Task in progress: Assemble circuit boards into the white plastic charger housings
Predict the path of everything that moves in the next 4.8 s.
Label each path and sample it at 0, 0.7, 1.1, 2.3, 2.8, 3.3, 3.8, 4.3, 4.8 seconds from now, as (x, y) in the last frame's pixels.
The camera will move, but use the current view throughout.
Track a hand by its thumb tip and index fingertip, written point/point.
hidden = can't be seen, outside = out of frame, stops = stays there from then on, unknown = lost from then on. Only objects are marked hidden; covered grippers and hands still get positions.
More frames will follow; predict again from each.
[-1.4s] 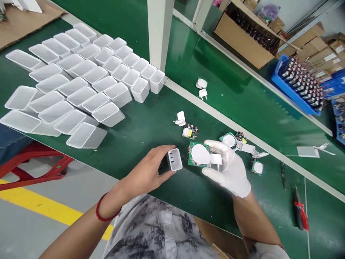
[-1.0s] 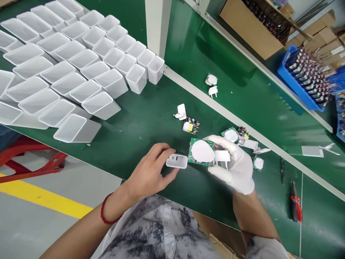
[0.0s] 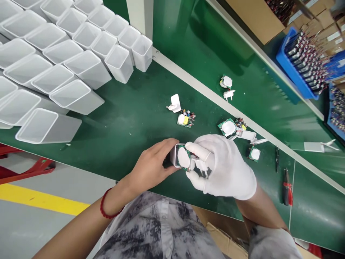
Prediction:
white plastic charger housing: (176, 155) (175, 156) (175, 157) (180, 155) (178, 155) (179, 155) (180, 161) (180, 160) (177, 155)
green circuit board with plug: (184, 157) (182, 156) (182, 157) (183, 156) (181, 154) (181, 154) (182, 161) (182, 159) (178, 153)
green circuit board with plug: (226, 82) (226, 82) (226, 82) (226, 82) (246, 125) (259, 152) (236, 156) stops
left hand: (178, 161)/(179, 144) (177, 160)/(180, 145) (176, 160)/(179, 145) (176, 160)/(179, 144) (175, 155)/(179, 142) (176, 159)/(182, 140) (182, 168)/(178, 150) (177, 165)/(178, 151) (156, 164)/(157, 144)
right hand: (194, 166)/(191, 157) (193, 165)/(190, 156) (193, 165)/(190, 157) (200, 157)/(206, 125) unknown

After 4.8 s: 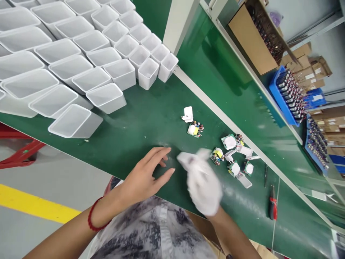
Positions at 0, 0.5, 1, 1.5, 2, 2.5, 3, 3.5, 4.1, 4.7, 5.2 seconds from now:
white plastic charger housing: (188, 163) (187, 156) (199, 160) (194, 157) (200, 167) (243, 176) (232, 157) (263, 136) (303, 110) stops
green circuit board with plug: (188, 161) (185, 155) (194, 161) (193, 159) (195, 165) hidden hidden hidden hidden hidden hidden
white plastic charger housing: (106, 98) (106, 98) (106, 98) (106, 98) (106, 98) (106, 98) (106, 98) (106, 98) (140, 119) (181, 163) (186, 159)
green circuit board with plug: (195, 129) (195, 129) (195, 129) (195, 129) (195, 129) (195, 129) (195, 129) (195, 129) (195, 130) (217, 152) (213, 166)
left hand: (169, 169)/(172, 151) (178, 176)/(180, 147) (189, 166)/(188, 154) (190, 165)/(188, 152) (190, 172)/(193, 152) (210, 188)/(217, 149) (197, 174)/(201, 154) (131, 136)/(136, 121) (141, 125)/(138, 128) (177, 170)/(189, 145) (191, 168)/(191, 145)
right hand: (196, 177)/(196, 164) (189, 168)/(189, 154) (193, 162)/(188, 155) (193, 161)/(190, 148) (218, 170)/(227, 148) (234, 162)/(219, 148) (231, 151)/(225, 135) unknown

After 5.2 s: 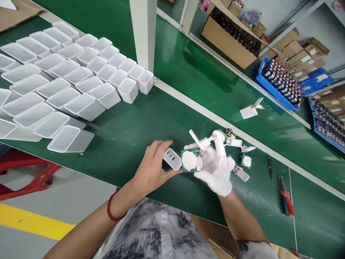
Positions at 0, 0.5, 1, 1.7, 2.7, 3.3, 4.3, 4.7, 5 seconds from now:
white plastic charger housing: (172, 159) (180, 158) (178, 157) (178, 163) (178, 165) (175, 167) (175, 167) (177, 164) (177, 164)
green circuit board with plug: (190, 160) (196, 153) (197, 154) (187, 164) hidden (177, 168) hidden hidden hidden
left hand: (178, 166)/(173, 145) (182, 180)/(176, 162) (179, 162)/(185, 148) (183, 171)/(186, 151) (182, 173)/(186, 153) (179, 177)/(185, 152) (180, 174)/(177, 157) (179, 168)/(177, 156) (178, 167)/(176, 156)
right hand: (195, 173)/(217, 128) (202, 163)/(220, 127) (204, 165)/(224, 127) (192, 181)/(219, 138) unknown

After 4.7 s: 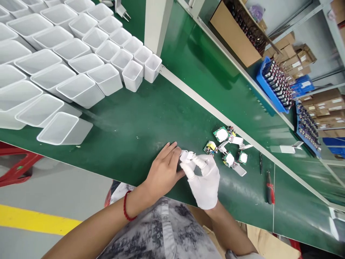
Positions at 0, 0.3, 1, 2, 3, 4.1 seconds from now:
white plastic charger housing: (184, 159) (183, 159) (183, 159) (179, 160) (175, 161) (191, 159)
left hand: (185, 163)/(184, 152) (184, 162)/(183, 151) (185, 162)/(183, 152) (170, 172)/(166, 146) (170, 167)/(169, 152) (195, 169)/(190, 148)
right hand: (186, 161)/(187, 158) (185, 161)/(190, 153) (185, 161)/(189, 148) (175, 165)/(181, 151) (174, 163)/(178, 150) (197, 166)/(189, 149)

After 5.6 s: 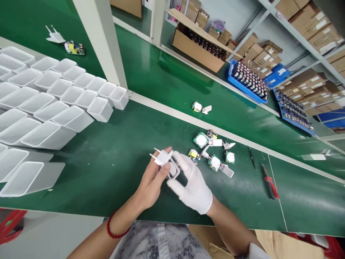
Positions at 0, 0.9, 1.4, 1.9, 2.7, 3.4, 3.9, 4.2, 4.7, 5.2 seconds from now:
white plastic charger housing: (171, 169) hidden hidden (217, 143) stops
white plastic charger housing: (30, 179) (32, 169) outside (132, 181) (151, 174) (148, 177) (146, 177) (146, 177) (144, 177) (155, 178)
green circuit board with plug: (197, 107) hidden hidden (177, 161) (162, 177) (144, 177) (143, 176) (143, 176) (146, 178) (156, 175)
left hand: (169, 162)/(171, 151) (70, 173)/(63, 159) (0, 205)/outside (143, 182)/(144, 179) (156, 180)/(156, 160) (159, 183)/(156, 163) (159, 182)/(157, 164) (158, 183)/(158, 163) (158, 182)/(159, 167) (164, 184)/(161, 164)

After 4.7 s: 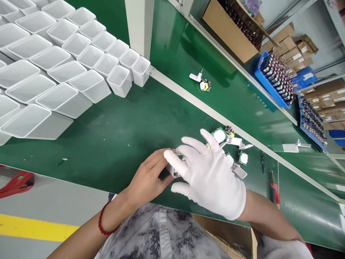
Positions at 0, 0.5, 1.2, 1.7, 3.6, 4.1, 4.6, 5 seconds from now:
white plastic charger housing: (174, 166) (194, 172) (224, 172) (228, 177) (274, 96) stops
green circuit board with plug: (177, 167) (183, 163) (185, 163) (186, 162) hidden hidden hidden hidden
white plastic charger housing: (63, 100) (63, 100) (63, 100) (63, 100) (63, 100) (48, 111) (141, 151) (164, 160)
green circuit board with plug: (205, 86) (205, 86) (205, 86) (205, 86) (267, 119) (274, 126) (293, 147) (189, 197)
left hand: (174, 170)/(178, 155) (183, 174)/(184, 153) (181, 152)/(179, 145) (180, 152)/(179, 146) (109, 124)/(101, 111) (61, 108)/(59, 109) (158, 162)/(150, 152) (166, 169)/(164, 147)
right hand: (177, 179)/(171, 154) (183, 163)/(178, 143) (189, 161)/(175, 149) (196, 161)/(177, 153) (259, 111)/(256, 113) unknown

